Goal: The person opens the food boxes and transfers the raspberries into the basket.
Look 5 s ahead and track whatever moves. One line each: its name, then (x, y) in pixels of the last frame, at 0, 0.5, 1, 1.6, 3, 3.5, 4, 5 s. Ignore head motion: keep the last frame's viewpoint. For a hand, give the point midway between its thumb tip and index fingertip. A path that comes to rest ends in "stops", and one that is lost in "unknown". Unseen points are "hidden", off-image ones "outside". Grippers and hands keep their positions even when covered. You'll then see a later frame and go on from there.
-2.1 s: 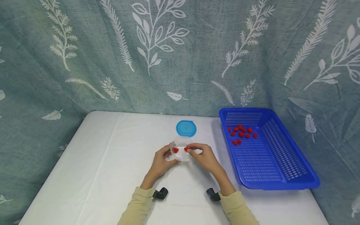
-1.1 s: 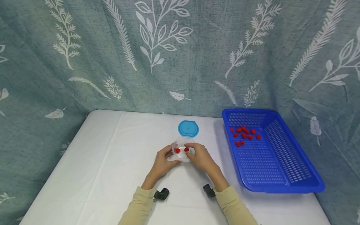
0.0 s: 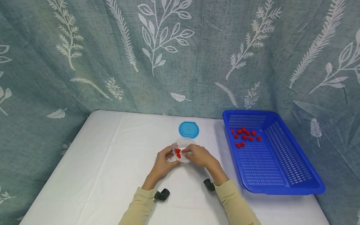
red raspberry: (179, 156) (179, 156) (181, 158) (182, 157) (184, 156) (186, 153) (189, 153) (217, 141)
right hand: (188, 152) (187, 154) (188, 155) (186, 155) (187, 155) (188, 153) (191, 152) (218, 141)

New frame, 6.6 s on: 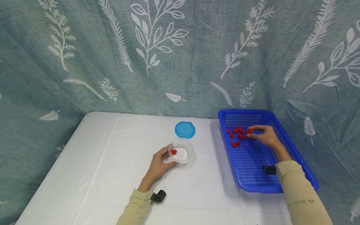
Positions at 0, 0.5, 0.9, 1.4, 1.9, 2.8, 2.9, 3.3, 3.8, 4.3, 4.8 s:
red raspberry: (249, 132) (245, 141) stops
right hand: (249, 131) (247, 142) (247, 142) (245, 132) (230, 127) (184, 148) (183, 149) (180, 149) stops

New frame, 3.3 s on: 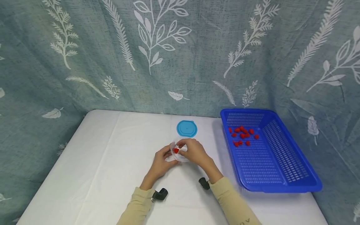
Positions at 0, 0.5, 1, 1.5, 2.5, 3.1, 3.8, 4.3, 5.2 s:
red raspberry: (176, 151) (176, 150) (176, 151) (176, 150) (180, 146) (199, 129) (242, 117) (252, 132) (253, 141)
right hand: (182, 148) (180, 150) (180, 150) (180, 149) (182, 146) (201, 130) (242, 117) (253, 131) (253, 140)

